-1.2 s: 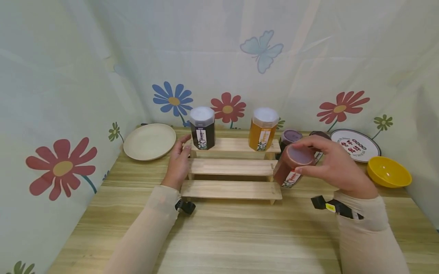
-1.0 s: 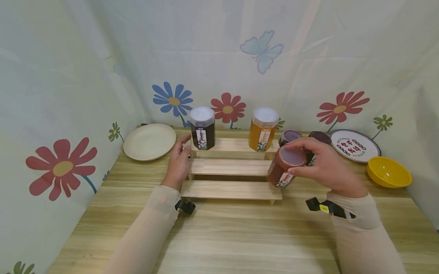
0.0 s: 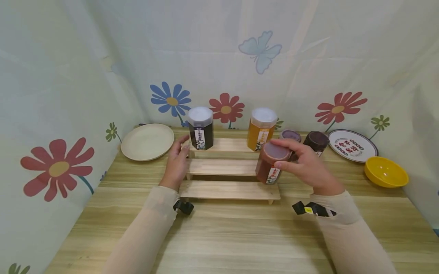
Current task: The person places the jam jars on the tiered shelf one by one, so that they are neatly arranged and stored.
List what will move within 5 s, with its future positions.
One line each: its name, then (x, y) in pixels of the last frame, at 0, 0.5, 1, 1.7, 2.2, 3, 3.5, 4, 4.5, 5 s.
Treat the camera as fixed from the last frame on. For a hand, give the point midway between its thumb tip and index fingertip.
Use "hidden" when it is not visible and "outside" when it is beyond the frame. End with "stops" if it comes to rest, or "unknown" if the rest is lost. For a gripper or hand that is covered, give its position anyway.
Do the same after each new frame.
red jam jar: (272, 162) (266, 162) (263, 163) hidden hidden (252, 162) (248, 161) (243, 160) (238, 160) (231, 158)
right hand: (267, 151) (262, 152) (258, 153) unknown

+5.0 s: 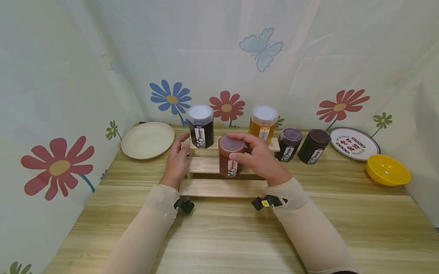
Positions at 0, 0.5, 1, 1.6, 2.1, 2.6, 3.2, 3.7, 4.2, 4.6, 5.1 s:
right hand: (225, 145) (222, 143) (222, 143) (220, 143) (221, 143) (236, 137) (288, 115) (288, 117) (285, 122) (282, 126) (280, 131)

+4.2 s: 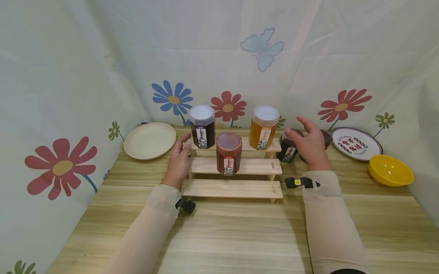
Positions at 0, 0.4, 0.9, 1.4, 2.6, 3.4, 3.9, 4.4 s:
dark jam jar with purple lid: (288, 147) (288, 147) (288, 146) (289, 146) (288, 149) (295, 157) (294, 174) (280, 180)
right hand: (286, 122) (283, 126) (282, 131) (282, 133) (280, 136) (285, 143) (282, 160) (268, 169)

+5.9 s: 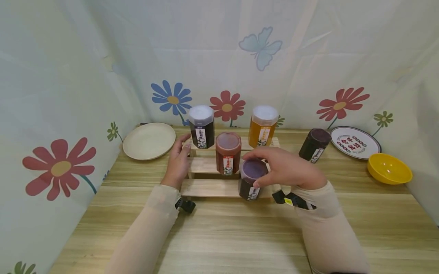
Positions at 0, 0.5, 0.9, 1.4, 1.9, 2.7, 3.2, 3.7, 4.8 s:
dark jam jar with purple lid: (252, 180) (248, 179) (245, 182) (237, 186) (232, 186) (220, 187) (212, 185) (211, 184) (201, 179)
right hand: (244, 172) (239, 171) (236, 175) (227, 180) (222, 179) (211, 178) (202, 177) (207, 178) (197, 171)

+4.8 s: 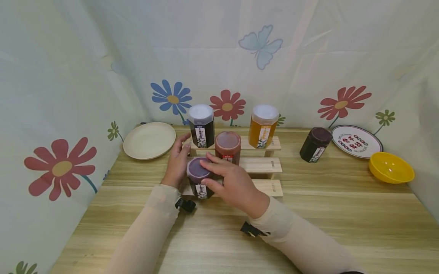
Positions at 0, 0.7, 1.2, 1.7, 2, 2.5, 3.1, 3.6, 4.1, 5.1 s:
right hand: (197, 171) (196, 170) (210, 163) (261, 132) (285, 125) (304, 121) (305, 126) (311, 131) (311, 131) (308, 133)

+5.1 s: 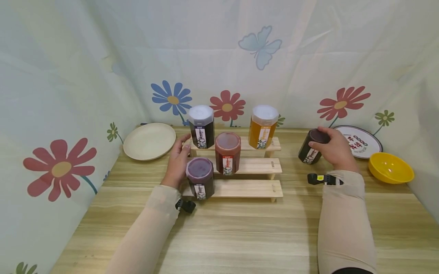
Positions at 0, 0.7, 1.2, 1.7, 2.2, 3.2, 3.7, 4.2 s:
dark jam jar with dark brown lid: (313, 147) (312, 147) (312, 148) (309, 150) (304, 158) (290, 172) (280, 177) (280, 177)
right hand: (308, 134) (307, 135) (305, 134) (299, 137) (291, 146) (277, 161) (268, 166) (267, 167)

